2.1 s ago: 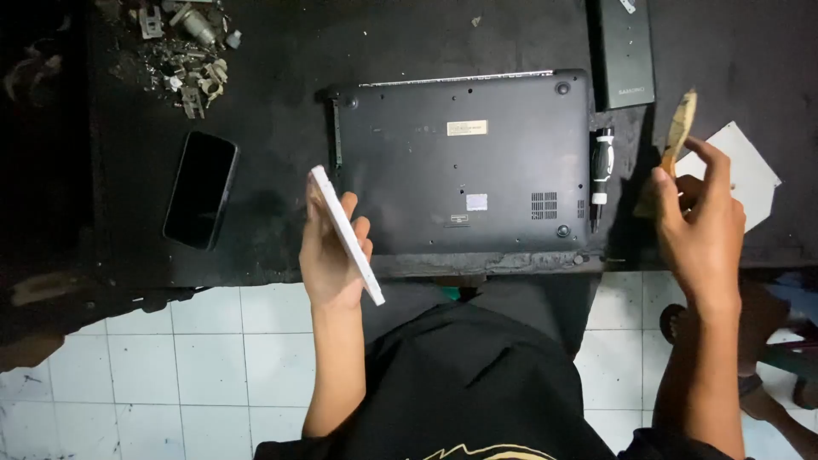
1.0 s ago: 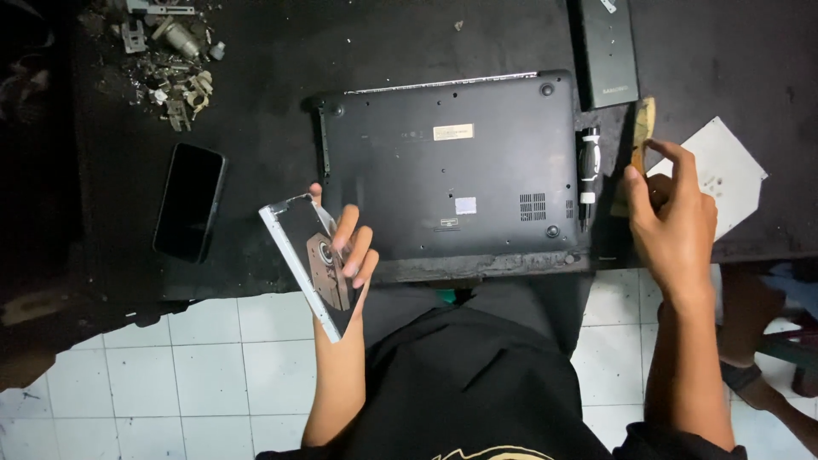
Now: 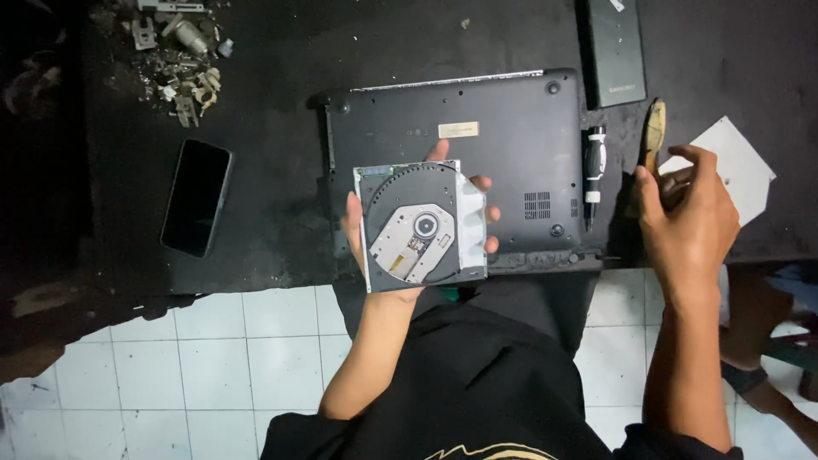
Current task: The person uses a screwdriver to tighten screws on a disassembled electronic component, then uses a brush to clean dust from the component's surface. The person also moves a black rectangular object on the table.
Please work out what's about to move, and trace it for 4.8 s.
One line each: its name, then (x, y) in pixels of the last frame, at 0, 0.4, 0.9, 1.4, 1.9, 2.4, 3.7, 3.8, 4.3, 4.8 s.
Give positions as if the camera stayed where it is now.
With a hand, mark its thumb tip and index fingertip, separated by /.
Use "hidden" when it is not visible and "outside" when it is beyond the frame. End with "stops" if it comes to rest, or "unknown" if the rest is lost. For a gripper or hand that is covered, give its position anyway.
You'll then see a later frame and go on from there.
slim optical disc drive: (419, 226) (424, 186) (430, 164) (433, 167) stops
black and white screwdriver: (594, 170) (594, 170) (604, 147) (519, 161) (515, 157) (518, 160) stops
left hand: (353, 195)/(446, 145) (352, 156)/(410, 113) (411, 163)/(398, 130) (437, 181)/(382, 130) (414, 170)/(383, 138) (415, 169)/(405, 134) (429, 170)/(404, 123) (444, 184)/(405, 124) stops
right hand: (644, 173)/(672, 158) (647, 164)/(664, 168) (599, 167)/(615, 186) (500, 170)/(509, 148) (497, 154)/(508, 151) (502, 158)/(510, 156) (508, 148)/(511, 146) (510, 150)/(512, 145) (504, 150)/(511, 147) (502, 152)/(510, 147)

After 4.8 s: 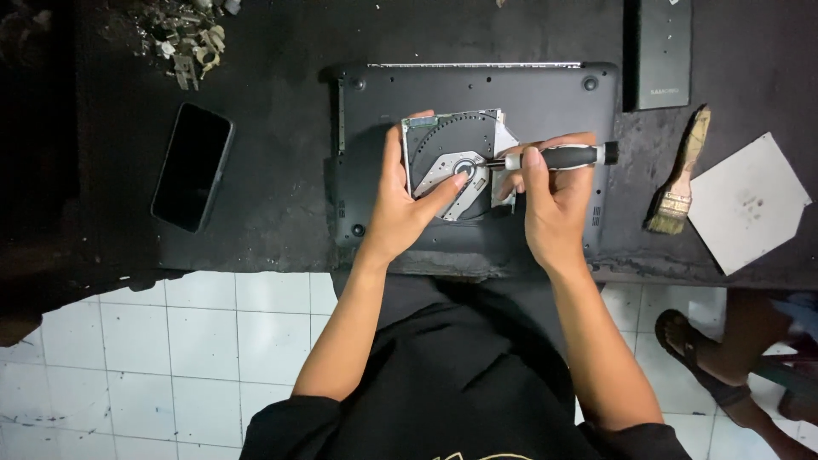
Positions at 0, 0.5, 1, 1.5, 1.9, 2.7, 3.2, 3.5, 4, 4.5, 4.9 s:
black and white screwdriver: (555, 158) (552, 165) (544, 177) (543, 176) (536, 185) (544, 175) (534, 187) (548, 174) (540, 174) (538, 176) (547, 170)
left hand: (465, 180)/(431, 115) (466, 178)/(428, 116) (463, 178)/(424, 114) (463, 178)/(425, 116) (461, 176)/(423, 117) (462, 176)/(427, 117) (461, 173)/(421, 115) (454, 164)/(422, 115) (461, 176)/(423, 117) (463, 175)/(421, 117) (457, 167)/(422, 117)
right hand: (533, 152)/(542, 147) (532, 156)/(538, 153) (519, 166)/(532, 165) (516, 167)/(532, 162) (511, 171)/(525, 168) (522, 167)/(532, 161) (505, 171)/(522, 167) (528, 164)/(529, 161) (520, 165)/(527, 161) (512, 167)/(527, 162) (529, 162)/(533, 159)

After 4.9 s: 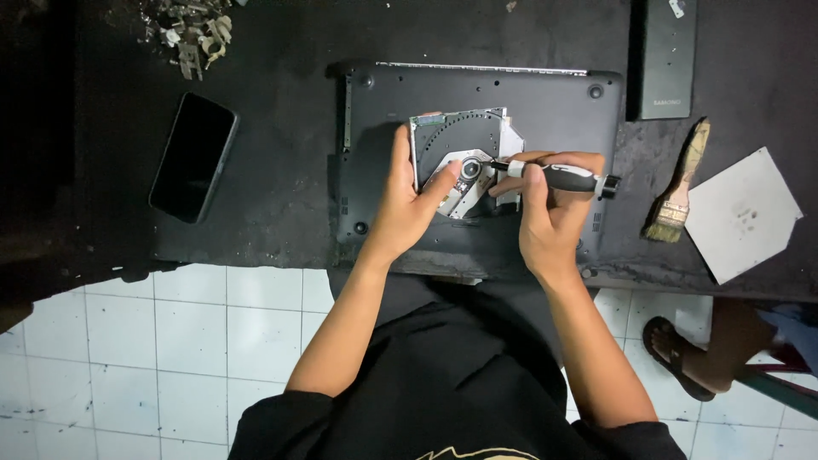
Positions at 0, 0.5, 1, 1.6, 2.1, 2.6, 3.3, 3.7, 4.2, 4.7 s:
right hand: (537, 167)/(540, 164) (530, 167)/(542, 162) (521, 167)/(535, 163) (523, 167)/(536, 162) (541, 165)/(544, 160) (523, 168)/(537, 161) (520, 166)/(534, 161) (533, 167)/(542, 162) (529, 168)/(543, 161) (525, 167)/(539, 161)

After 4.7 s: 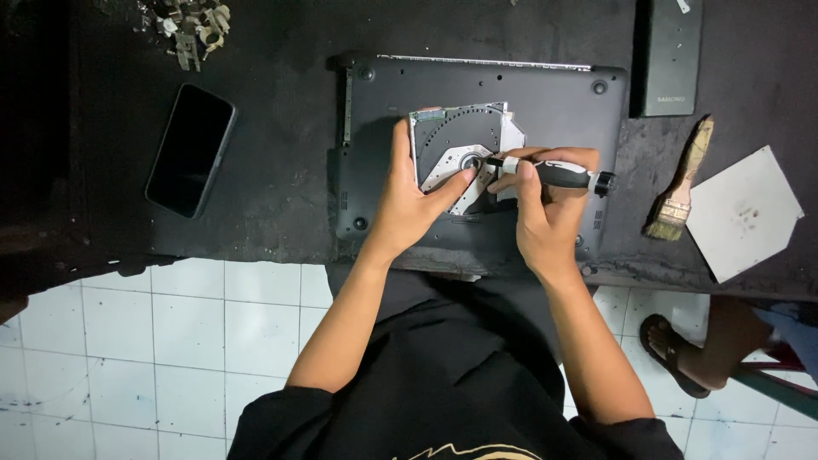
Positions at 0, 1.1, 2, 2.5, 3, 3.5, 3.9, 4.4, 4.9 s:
left hand: (470, 175)/(432, 114) (468, 171)/(431, 110) (476, 173)/(432, 108) (473, 168)/(433, 111) (473, 170)/(431, 111) (469, 170)/(429, 111) (472, 167)/(430, 108) (454, 154)/(425, 112) (464, 164)/(428, 113)
right hand: (529, 162)/(542, 157) (527, 160)/(541, 153) (536, 161)/(538, 156) (526, 163)/(538, 156) (523, 162)/(535, 155) (520, 160)/(535, 156) (543, 158)/(547, 152) stops

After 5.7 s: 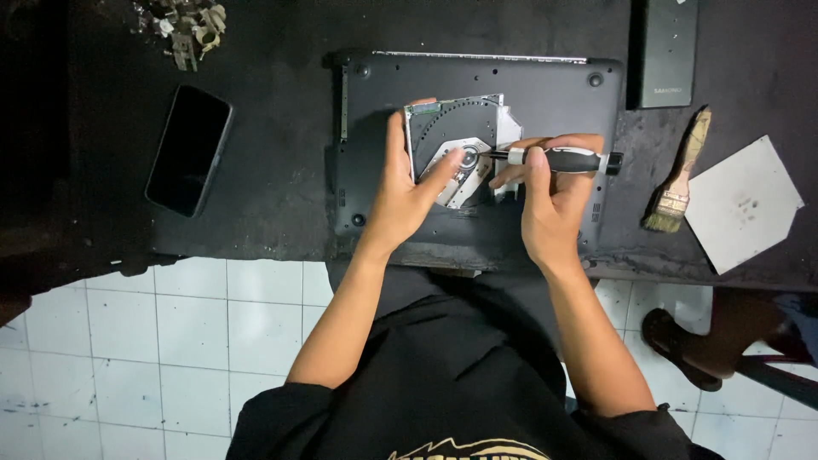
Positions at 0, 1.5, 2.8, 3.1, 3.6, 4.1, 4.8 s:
black and white screwdriver: (559, 158) (542, 167) (523, 185) (525, 173) (516, 193) (497, 214) (508, 198)
left hand: (462, 161)/(423, 103) (440, 132)/(410, 85) (433, 136)/(405, 92) (426, 143)/(401, 104) (418, 150)/(396, 114) (431, 145)/(405, 103) (438, 142)/(402, 98)
right hand: (541, 150)/(547, 142) (522, 155)/(528, 150) (486, 168)/(512, 171) (489, 157)/(517, 160) (480, 182)/(504, 178) (460, 197)/(482, 197) (472, 182)/(493, 183)

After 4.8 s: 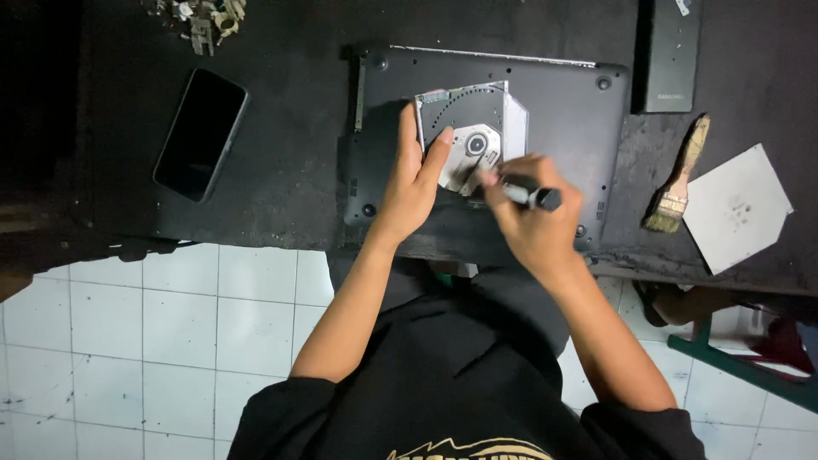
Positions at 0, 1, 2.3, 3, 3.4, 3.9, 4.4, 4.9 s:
black and white screwdriver: (521, 190) (526, 169) (506, 198) (515, 193) (525, 188) (563, 161) (577, 147) (580, 146)
right hand: (487, 173)/(507, 175) (490, 158)/(516, 158) (468, 185)/(489, 184) (484, 172)/(498, 176) (489, 170)/(512, 172) (524, 146)/(534, 154) (554, 138)/(553, 144) (554, 136)/(556, 142)

